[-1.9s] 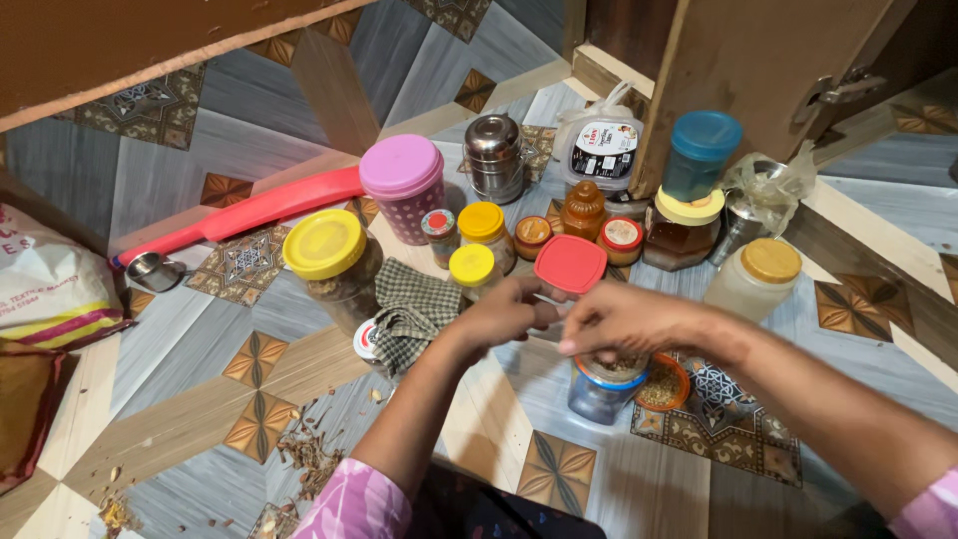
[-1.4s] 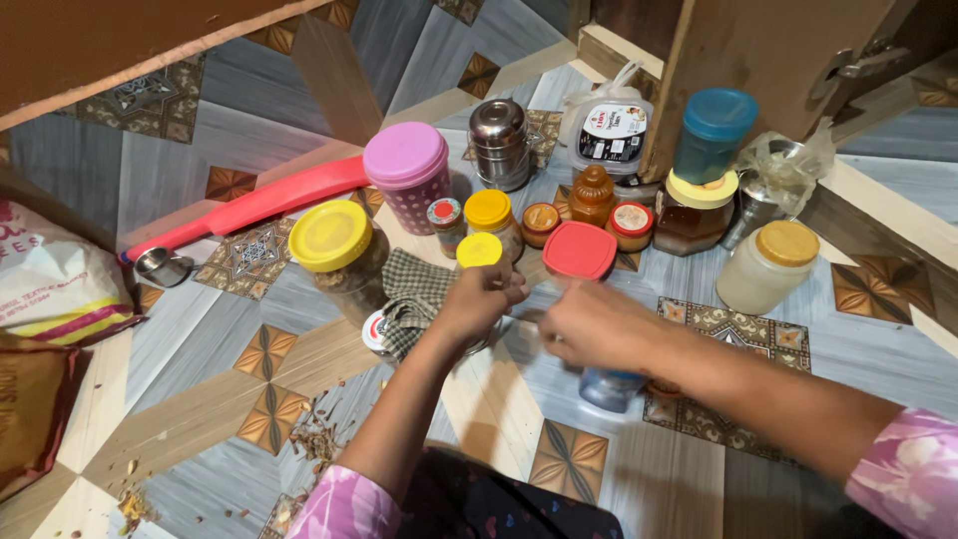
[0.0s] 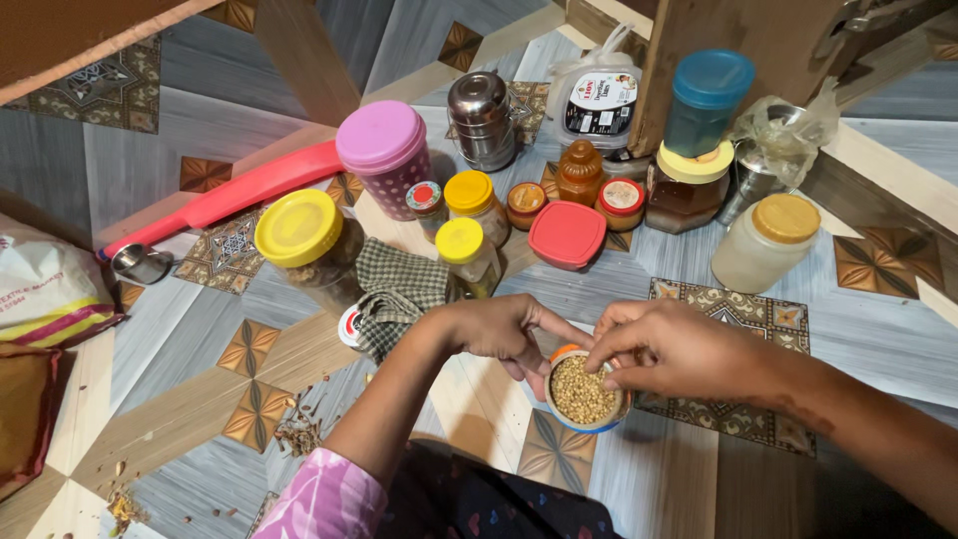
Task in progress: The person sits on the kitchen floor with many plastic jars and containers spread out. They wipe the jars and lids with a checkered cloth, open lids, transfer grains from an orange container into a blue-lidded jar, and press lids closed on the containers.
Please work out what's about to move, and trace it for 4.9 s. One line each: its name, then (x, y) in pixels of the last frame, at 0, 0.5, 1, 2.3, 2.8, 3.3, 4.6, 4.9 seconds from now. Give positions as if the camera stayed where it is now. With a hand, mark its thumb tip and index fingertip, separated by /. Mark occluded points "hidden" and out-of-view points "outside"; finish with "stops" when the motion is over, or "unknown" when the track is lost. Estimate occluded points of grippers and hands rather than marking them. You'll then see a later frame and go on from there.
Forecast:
clear jar of seeds with blue band: (587, 391) (585, 395) (576, 397) (594, 380) (593, 363) (593, 363) (591, 351) (587, 354)
left hand: (545, 375)/(593, 349) (544, 377)/(589, 349) (543, 376)/(589, 342) (556, 362)/(595, 329) (564, 257)/(566, 245) (541, 269)/(588, 291) (566, 327)/(582, 296) (572, 317)/(564, 303)
right hand: (610, 388)/(581, 368) (610, 381)/(583, 359) (583, 415)/(566, 405) (594, 348)/(590, 335) (594, 312)/(590, 303) (592, 299)/(581, 280) (605, 324)/(583, 318) (612, 314)/(573, 317)

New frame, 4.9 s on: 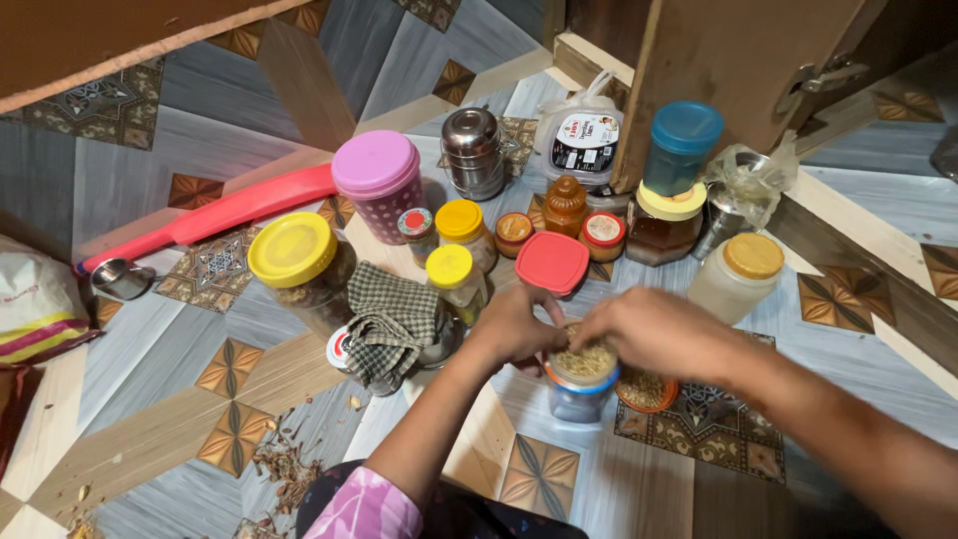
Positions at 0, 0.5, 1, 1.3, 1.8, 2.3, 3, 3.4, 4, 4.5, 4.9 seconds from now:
clear jar of seeds with blue band: (581, 377) (541, 335) (513, 333) stops
orange lid: (647, 388) (656, 372) (645, 361) (603, 353) (481, 386) (474, 380) (491, 369) (501, 373) (537, 390) (554, 398) (572, 400)
left hand: (565, 342)/(556, 327) (523, 291)/(508, 273) (598, 281)/(595, 279) (556, 279)/(573, 298) (451, 321)/(509, 336) (450, 339)/(483, 341) (473, 325)/(502, 330) (487, 324)/(525, 331) (520, 337)/(551, 345) (537, 341)/(568, 351) (552, 338)/(581, 353)
right hand: (604, 339)/(567, 341) (658, 397)/(633, 334) (647, 399)/(633, 316) (613, 406)/(581, 298) (501, 421)/(475, 331) (492, 398)/(473, 379) (579, 341)/(524, 338) (583, 372)/(518, 368) (605, 371)/(537, 363) (583, 385)/(553, 379) (578, 410)/(562, 388)

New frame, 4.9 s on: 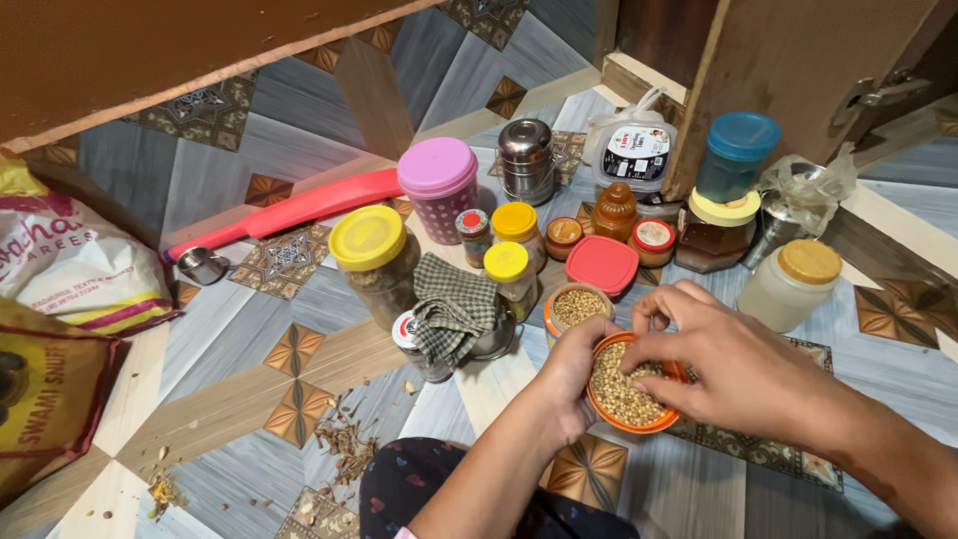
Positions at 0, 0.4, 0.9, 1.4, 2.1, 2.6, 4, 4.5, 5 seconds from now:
right hand: (644, 390)/(628, 368) (682, 376)/(625, 371) (682, 383)/(664, 368) (664, 395)/(644, 375) (666, 360)/(666, 378) (649, 382)/(647, 399) (649, 417)/(629, 396) (635, 405)/(624, 393) (652, 387)/(642, 381)

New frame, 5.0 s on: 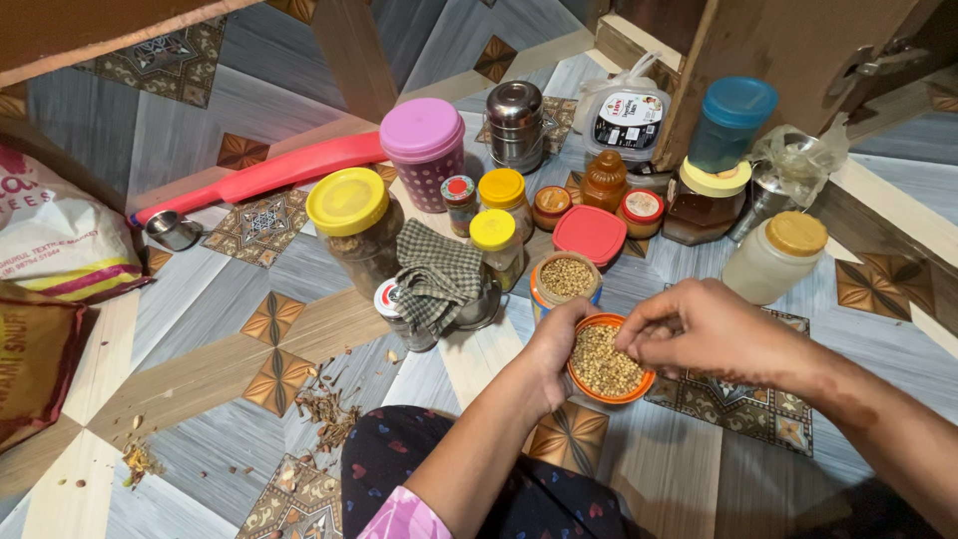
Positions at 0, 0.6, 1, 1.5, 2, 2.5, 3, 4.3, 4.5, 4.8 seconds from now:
orange lid: (611, 359) (614, 362) (615, 364) (564, 274) (537, 238) (550, 252) (564, 244) (557, 249) (481, 265) (473, 324)
left hand: (593, 308)/(616, 323) (600, 313)/(622, 329) (598, 316)/(617, 331) (539, 236)/(593, 238) (521, 194)/(546, 206) (535, 209)/(552, 216) (556, 217)/(568, 219) (569, 228)/(565, 216) (447, 237)/(471, 234) (443, 293)/(480, 292)
right hand: (634, 355)/(624, 349) (608, 356)/(607, 343) (626, 342)/(619, 329) (673, 271)/(663, 257) (635, 258)/(628, 251) (615, 261)/(611, 253) (590, 290)/(588, 253) (613, 295)/(600, 272) (603, 342)/(602, 339) (602, 390)/(605, 387)

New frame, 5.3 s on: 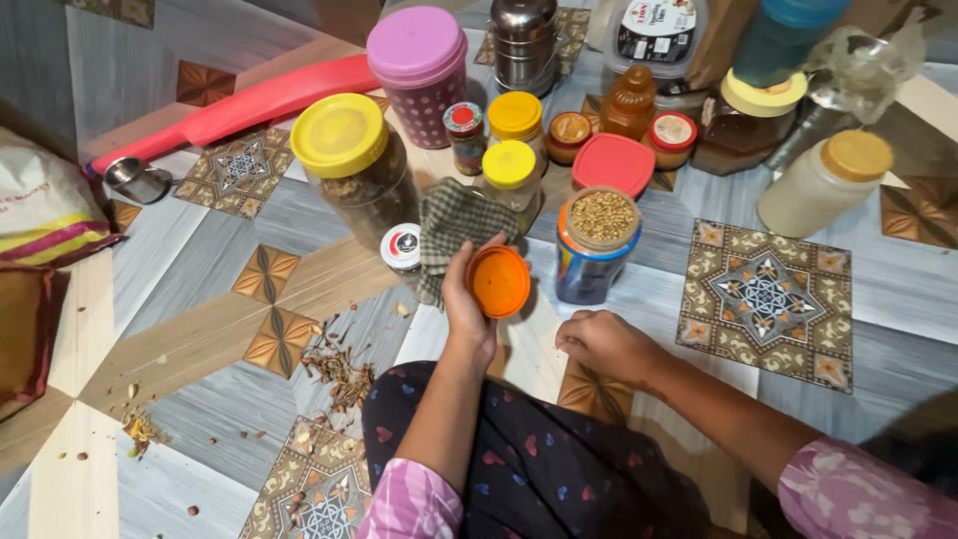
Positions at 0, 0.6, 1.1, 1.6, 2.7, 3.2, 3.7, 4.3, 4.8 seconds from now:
orange lid: (498, 281) (504, 276) (576, 182) (563, 170) (527, 194) (551, 191) (543, 198) (525, 199) (520, 200)
left hand: (465, 245)/(506, 236) (470, 238)/(506, 228) (601, 150)/(575, 157) (575, 152)/(549, 167) (531, 151)/(529, 183) (577, 164)/(550, 172) (552, 154)/(547, 192) (526, 151)/(532, 184) (520, 152)/(529, 182)
right hand: (564, 346)/(562, 343) (570, 326)/(573, 315) (622, 227)/(618, 210) (622, 228)/(617, 184) (609, 296)/(619, 185) (669, 259)/(620, 190) (677, 218)/(677, 137) (665, 244)/(632, 206) (673, 241)/(639, 204)

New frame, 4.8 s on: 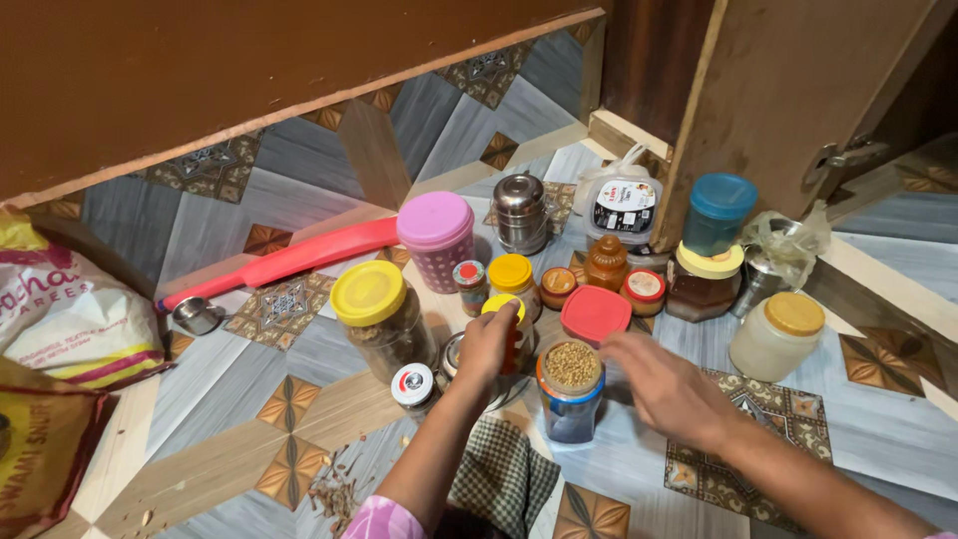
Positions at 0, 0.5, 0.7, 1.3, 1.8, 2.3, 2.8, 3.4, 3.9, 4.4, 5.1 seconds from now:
orange lid: (510, 341) (512, 346) (511, 346) (516, 347) (517, 339) (510, 327) (511, 331) (545, 325) (547, 336) (521, 350) (533, 338)
left hand: (509, 302)/(519, 325) (512, 306)/(520, 329) (511, 306)/(519, 332) (512, 309)/(526, 330) (511, 301)/(525, 322) (507, 287)/(519, 314) (509, 289)/(522, 316) (563, 315)/(535, 307) (579, 338)/(539, 319) (541, 318)/(524, 326) (557, 315)/(533, 321)
right hand: (642, 384)/(608, 351) (639, 381)/(601, 356) (632, 349)/(625, 333) (601, 375)/(596, 371) (600, 381)/(590, 373) (589, 321)/(589, 318) (568, 342)/(580, 340) (600, 341)/(599, 344) (631, 366)/(585, 331) (623, 406)/(562, 379) (659, 398)/(597, 372)

